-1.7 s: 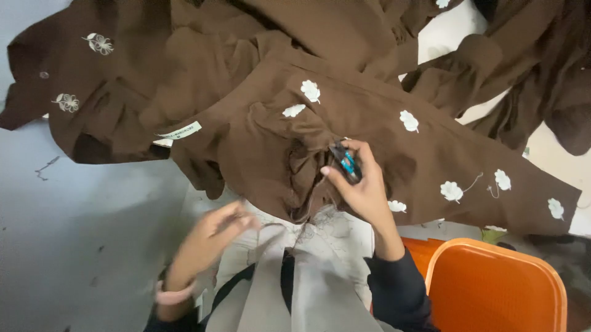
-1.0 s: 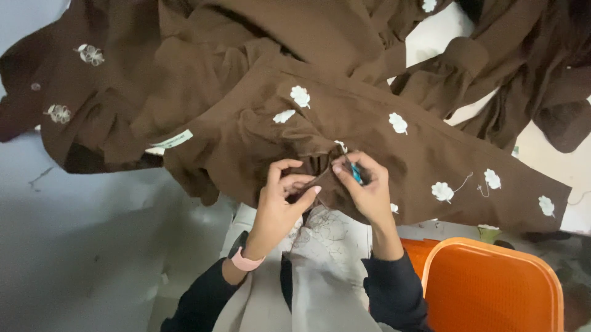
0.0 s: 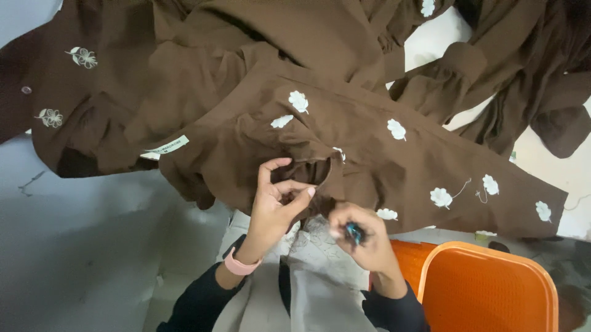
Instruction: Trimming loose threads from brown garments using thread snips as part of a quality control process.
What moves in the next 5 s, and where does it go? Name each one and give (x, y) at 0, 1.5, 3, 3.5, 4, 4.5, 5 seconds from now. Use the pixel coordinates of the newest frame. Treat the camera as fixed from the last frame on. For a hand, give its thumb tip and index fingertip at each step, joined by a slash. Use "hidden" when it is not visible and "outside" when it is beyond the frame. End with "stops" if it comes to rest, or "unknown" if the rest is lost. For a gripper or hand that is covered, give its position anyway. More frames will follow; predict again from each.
black and teal thread snips: (355, 233) (385, 211) (348, 200) (355, 248) (363, 249) (361, 250) (386, 243)
brown garment with solid white flowers and label: (325, 155) (340, 157) (340, 160) (340, 163) stops
left hand: (312, 190)/(293, 166) (329, 201)/(292, 211) (323, 194)/(282, 200) (312, 224)/(314, 234) (312, 229)/(324, 227) (311, 231)/(333, 232) (321, 230)/(329, 229)
right hand: (337, 234)/(335, 237) (354, 194)/(363, 182) (354, 204)/(359, 200) (362, 217)/(351, 218) (349, 227)/(352, 228) (346, 223)/(339, 226) (365, 245)/(379, 231)

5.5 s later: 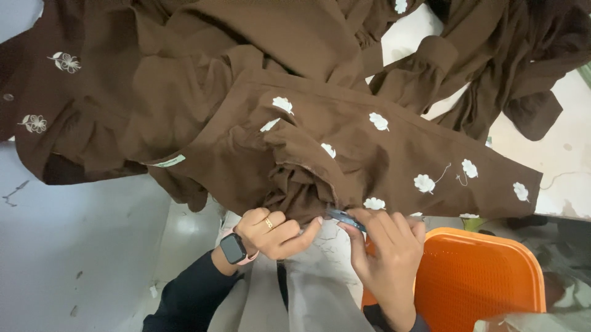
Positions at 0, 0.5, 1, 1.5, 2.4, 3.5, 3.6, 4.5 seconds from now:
black and teal thread snips: (348, 220) (345, 225) (374, 239) (350, 224) (375, 236) (352, 220) (351, 227) (342, 168)
left hand: (311, 218)/(319, 221) (305, 222)/(309, 227) (303, 218)/(308, 221) (310, 229)/(308, 224) (318, 220)/(320, 203) (313, 218)/(317, 196) (314, 216)/(322, 199) (198, 180)/(183, 158)
right hand: (347, 218)/(353, 221) (337, 226)/(348, 214) (341, 250)/(362, 222) (361, 191)/(344, 193) (343, 221)/(349, 207) (354, 220)/(355, 218) (356, 225)/(358, 221) (328, 161)/(333, 145)

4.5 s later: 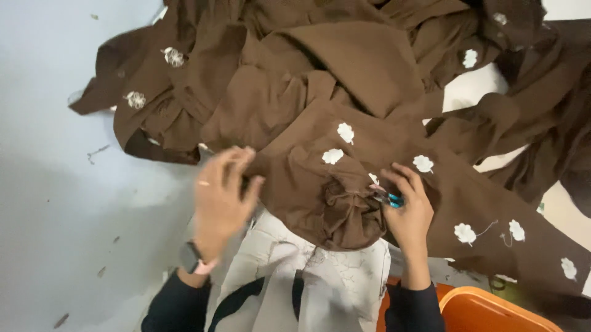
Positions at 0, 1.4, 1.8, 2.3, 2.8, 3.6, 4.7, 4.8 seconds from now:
black and teal thread snips: (387, 197) (435, 265) (406, 244) (400, 242) (378, 259) (414, 239) (385, 225) (386, 225)
brown garment with solid white flowers and label: (369, 180) (409, 214) (409, 213) (404, 213) (407, 205) (403, 201) stops
left hand: (258, 177)/(252, 154) (381, 228)/(356, 216) (376, 228)/(359, 215) (378, 237)/(361, 220) (363, 230)/(354, 216) (381, 242)/(360, 224) (360, 215)/(334, 213) (361, 215)/(334, 215)
right hand: (375, 188)/(382, 174) (410, 249)/(400, 251) (393, 245)/(403, 233) (385, 235)/(384, 227) (380, 227)/(371, 223) (401, 224)/(392, 221) (394, 225)/(390, 225) (392, 223)/(389, 226)

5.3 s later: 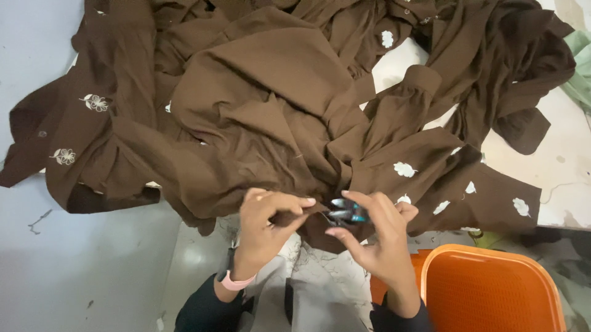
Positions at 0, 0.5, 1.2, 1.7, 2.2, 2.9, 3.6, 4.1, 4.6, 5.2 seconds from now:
black and teal thread snips: (349, 212) (364, 253) (395, 181) (413, 192) (425, 173) (447, 138) (433, 122) (446, 182) (417, 184) (359, 179)
brown garment with solid white flowers and label: (351, 189) (345, 197) (353, 187) (291, 143) (343, 59) (357, 117) (332, 81) (366, 141) (373, 144) (374, 155)
left hand: (309, 210)/(298, 213) (287, 220)/(290, 239) (299, 189)/(294, 191) (23, 100)/(63, 75) outside (236, 128)/(206, 151) (52, 10)/outside (199, 69)/(240, 71) (312, 141)/(320, 143) (333, 154)/(325, 147)
right hand: (325, 230)/(343, 200) (399, 229)/(375, 224) (404, 152)/(399, 155) (422, 205)/(411, 177) outside (433, 123)/(422, 115) (446, 133)/(415, 104) (464, 193)/(446, 165) (385, 174)/(383, 166) (348, 177)/(351, 168)

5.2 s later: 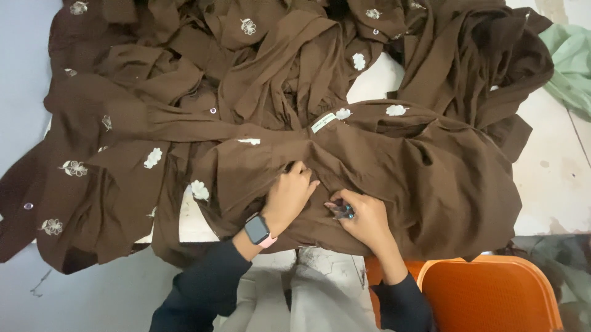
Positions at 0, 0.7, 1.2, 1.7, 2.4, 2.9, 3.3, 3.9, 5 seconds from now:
black and teal thread snips: (343, 210) (340, 198) (332, 180) (331, 182) (290, 197) (260, 178) (240, 180) (262, 169) (286, 212)
brown garment with solid white flowers and label: (356, 183) (358, 181) (354, 180) (353, 183) (338, 192) (334, 193) (325, 196) (328, 196) (331, 193)
left hand: (316, 185)/(307, 177) (310, 159)/(311, 157) (310, 156)/(313, 156) (239, 203)/(259, 223) (244, 174)/(235, 175) (227, 173)/(224, 179) (222, 172)/(216, 174) (234, 195)/(212, 177) (245, 225)/(243, 203)
right hand: (331, 209)/(334, 200) (323, 210)/(333, 188) (322, 174)/(330, 175) (316, 179)/(327, 175) (276, 205)/(278, 190) (251, 183)/(262, 171) (235, 189)/(245, 176) (240, 179)/(237, 168) (282, 216)/(272, 205)

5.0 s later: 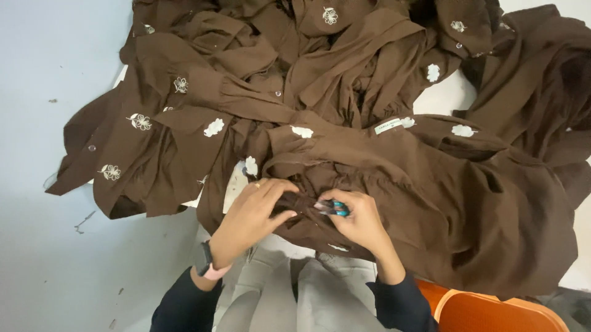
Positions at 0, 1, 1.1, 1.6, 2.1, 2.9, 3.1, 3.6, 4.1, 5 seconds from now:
black and teal thread snips: (334, 208) (379, 226) (402, 219) (391, 198) (368, 191) (359, 197) (360, 200) (394, 205) (418, 220) (389, 244)
brown garment with solid white flowers and label: (388, 201) (425, 206) (424, 206) (426, 202) (429, 202) (433, 203) (432, 204) (426, 202) (425, 201) (420, 203)
left hand: (295, 212)/(298, 191) (346, 222)/(333, 213) (344, 223)/(330, 213) (337, 223)/(364, 218) (326, 205)/(350, 166) (329, 213)/(358, 171) (329, 216)/(357, 171) (327, 210)/(323, 157) (321, 206)/(323, 157) (339, 248)/(323, 267)
right hand: (328, 212)/(322, 199) (348, 204)/(348, 208) (372, 197)/(371, 204) (367, 181)/(368, 189) (354, 196)/(366, 193) (342, 199)/(354, 197) (342, 199)/(355, 199) (357, 201)/(361, 189) (382, 210)/(377, 210) (362, 228)/(368, 227)

